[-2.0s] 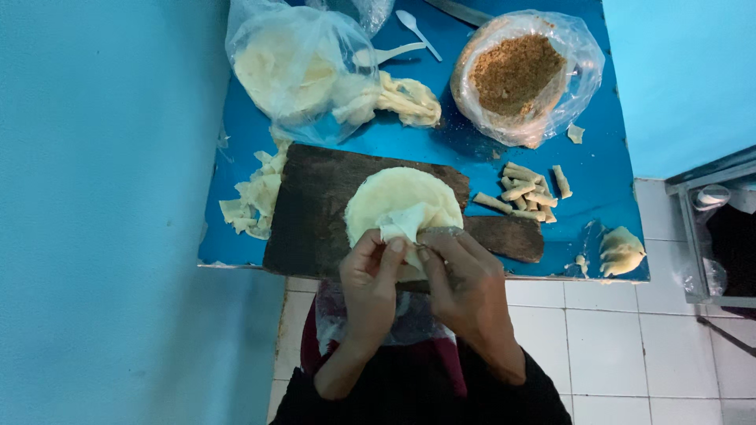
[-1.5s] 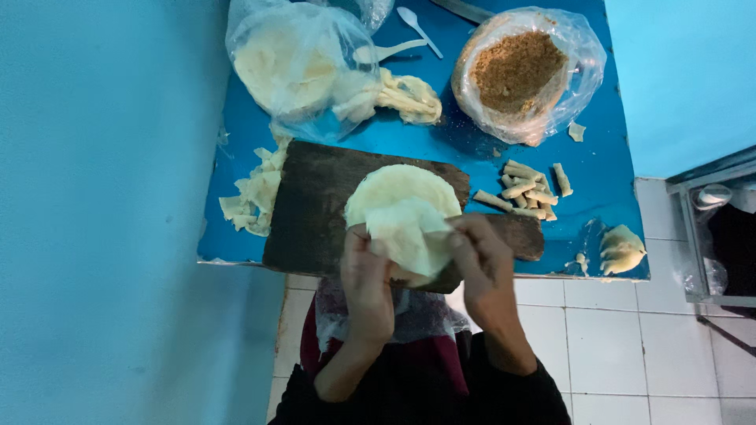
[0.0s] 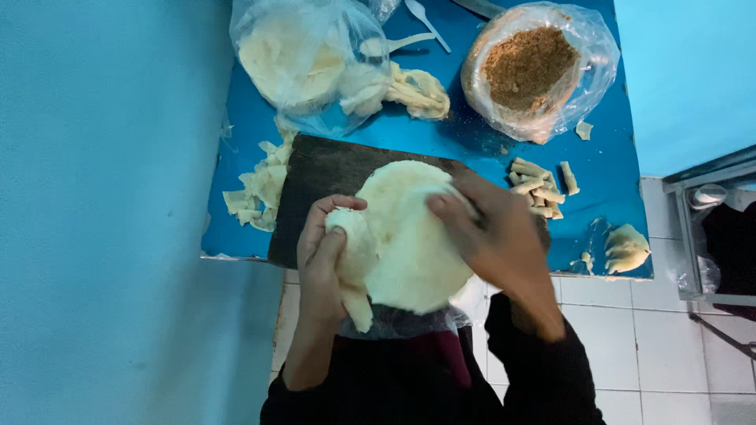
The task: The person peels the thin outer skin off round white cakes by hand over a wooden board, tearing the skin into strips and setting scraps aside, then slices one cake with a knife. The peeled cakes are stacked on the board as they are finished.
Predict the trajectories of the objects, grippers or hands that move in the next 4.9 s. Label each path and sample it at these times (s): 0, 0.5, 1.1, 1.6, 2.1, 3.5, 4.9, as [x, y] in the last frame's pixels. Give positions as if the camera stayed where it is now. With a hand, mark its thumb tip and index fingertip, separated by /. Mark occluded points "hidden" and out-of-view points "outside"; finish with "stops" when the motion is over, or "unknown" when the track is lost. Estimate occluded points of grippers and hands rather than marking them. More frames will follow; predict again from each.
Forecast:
thin round white wrapper: [419, 254] [408, 235] [410, 233] [409, 221] stops
thin round white wrapper: [352, 257] [356, 274] hidden hidden hidden [357, 281] [326, 287]
left hand: [342, 232]/[350, 208] [387, 229]/[364, 187] [374, 196]/[364, 200] [367, 184]/[359, 187] [374, 189]/[364, 183] [373, 218]/[369, 208] [410, 276]/[406, 274]
right hand: [442, 204]/[446, 202] [410, 212]/[400, 205] [425, 184]/[431, 176] [438, 172]/[448, 170] [434, 197]/[444, 180] [449, 237]/[445, 216] [447, 194]/[455, 179]

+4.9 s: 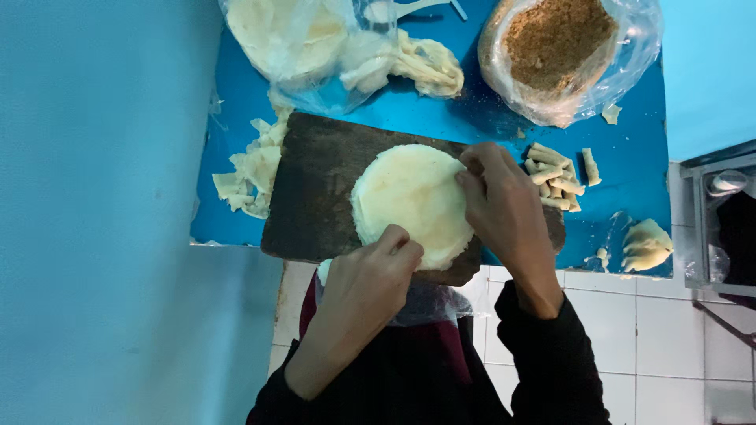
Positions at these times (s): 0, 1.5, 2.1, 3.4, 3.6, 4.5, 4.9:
thin round white wrapper: hidden [430, 221] [408, 234] [422, 240] [432, 222] [454, 207] [516, 174]
thin round white wrapper: [325, 272] [416, 226] [402, 246] [400, 259] [401, 236] [399, 232] [298, 272]
left hand: [414, 262]/[411, 260] [389, 233]/[377, 207] [404, 247]/[396, 218] [398, 232]/[384, 222] [382, 231]/[362, 217] [346, 228]/[352, 220] [223, 258]/[253, 249]
right hand: [459, 175]/[469, 159] [459, 205]/[440, 187] [430, 239]/[418, 191] [442, 234]/[452, 222] [463, 220]/[470, 202] [511, 186]/[514, 172] [551, 149]/[555, 138]

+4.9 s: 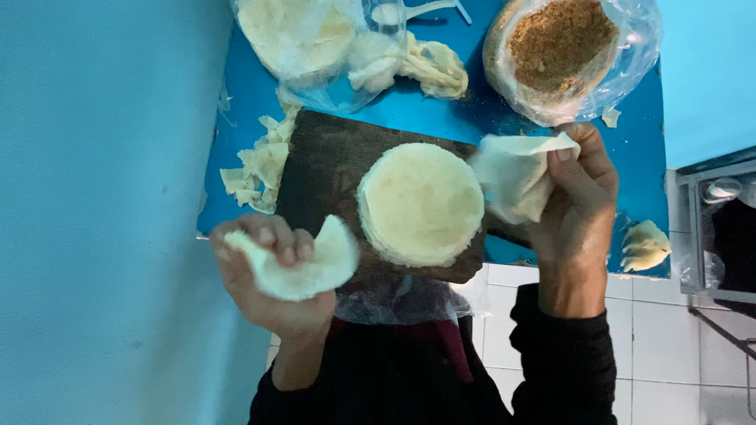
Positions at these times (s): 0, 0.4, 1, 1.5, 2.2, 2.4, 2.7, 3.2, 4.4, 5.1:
thin round white wrapper: [517, 175] [427, 225] [423, 206] [422, 207] [434, 166] [438, 124] [417, 193] [418, 203] stops
thin round white wrapper: [301, 267] [357, 263] [362, 223] [363, 221] [373, 179] [298, 158] [313, 212] [307, 210] hidden hidden
left hand: [227, 252]/[257, 243] [400, 236]/[393, 217] [376, 213]/[367, 208] [400, 215]/[373, 174] [408, 170]/[400, 153] [395, 173]/[400, 162] [367, 234]/[386, 222] [356, 225]/[374, 213] [384, 186]/[373, 168] [383, 171]/[377, 157]
right hand: [552, 150]/[556, 140] [427, 197]/[431, 180] [425, 166]/[426, 153] [419, 183]/[417, 175] [464, 144]/[460, 132] [485, 160]/[484, 154] [446, 238]/[442, 233] [432, 268]/[432, 244] [452, 164]/[451, 160] [446, 157]/[444, 149]

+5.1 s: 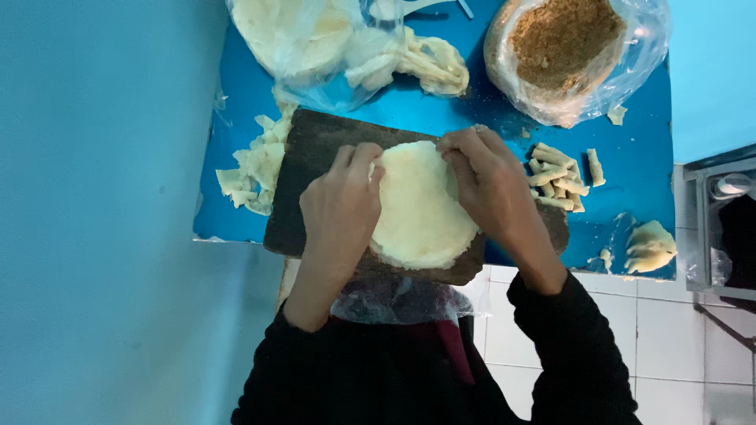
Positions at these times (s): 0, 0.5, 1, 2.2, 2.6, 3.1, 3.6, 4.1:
thin round white wrapper: hidden [383, 246] [428, 226] [422, 208] [423, 205] hidden hidden hidden
left hand: [383, 168]/[376, 154] [396, 217]/[383, 185] [403, 219]/[401, 206] [422, 202]/[401, 147] [402, 199]/[367, 157] [406, 199]/[389, 167] [395, 187]/[372, 143] [386, 178]/[376, 140]
right hand: [447, 154]/[446, 146] [431, 271]/[423, 223] [481, 208]/[486, 200] [433, 203]/[432, 158] [464, 191]/[476, 144] [442, 190]/[454, 153] [448, 187]/[466, 132] [453, 274]/[471, 228]

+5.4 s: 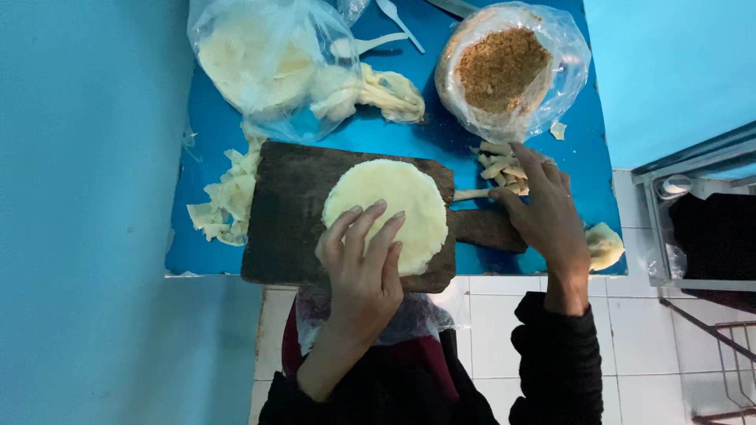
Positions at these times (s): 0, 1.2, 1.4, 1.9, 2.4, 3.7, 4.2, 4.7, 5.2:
long kitchen knife: [457, 7] [512, 6] outside [407, 246] [396, 261] [398, 254] [400, 256] stops
long rolled wrapper stick: [478, 194] [478, 212] stops
left hand: [395, 246]/[400, 219] [376, 275]/[373, 247] [384, 254]/[382, 222] [400, 237]/[390, 193] [394, 249]/[390, 211] [382, 255]/[376, 210] [392, 247]/[392, 205] stops
right hand: [494, 196]/[516, 144] [563, 44]/[582, 20] outside [429, 319]/[446, 261] [397, 342]/[415, 285] [397, 343]/[415, 270] [400, 340]/[420, 265] [405, 349]/[427, 269] [400, 347]/[424, 273]

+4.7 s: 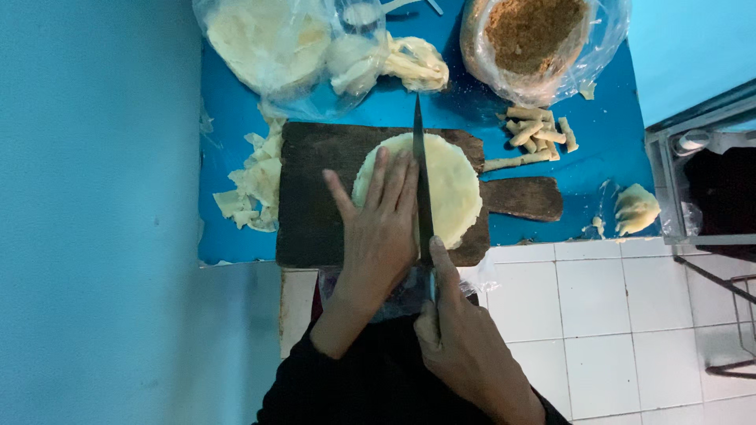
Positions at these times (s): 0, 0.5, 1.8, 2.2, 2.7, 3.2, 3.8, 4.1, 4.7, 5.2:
long kitchen knife: [425, 217] [423, 219] [411, 201] [418, 229] [416, 196] [417, 195] [412, 183] [424, 226] [430, 230] [430, 234]
right hand: [428, 316]/[446, 234] [423, 315]/[442, 239] [414, 282]/[427, 210] [422, 324]/[437, 248] [422, 285]/[431, 212] [426, 286]/[433, 215] [425, 271]/[433, 203] [430, 325]/[441, 249] [436, 310]/[452, 234] [435, 319]/[453, 249]

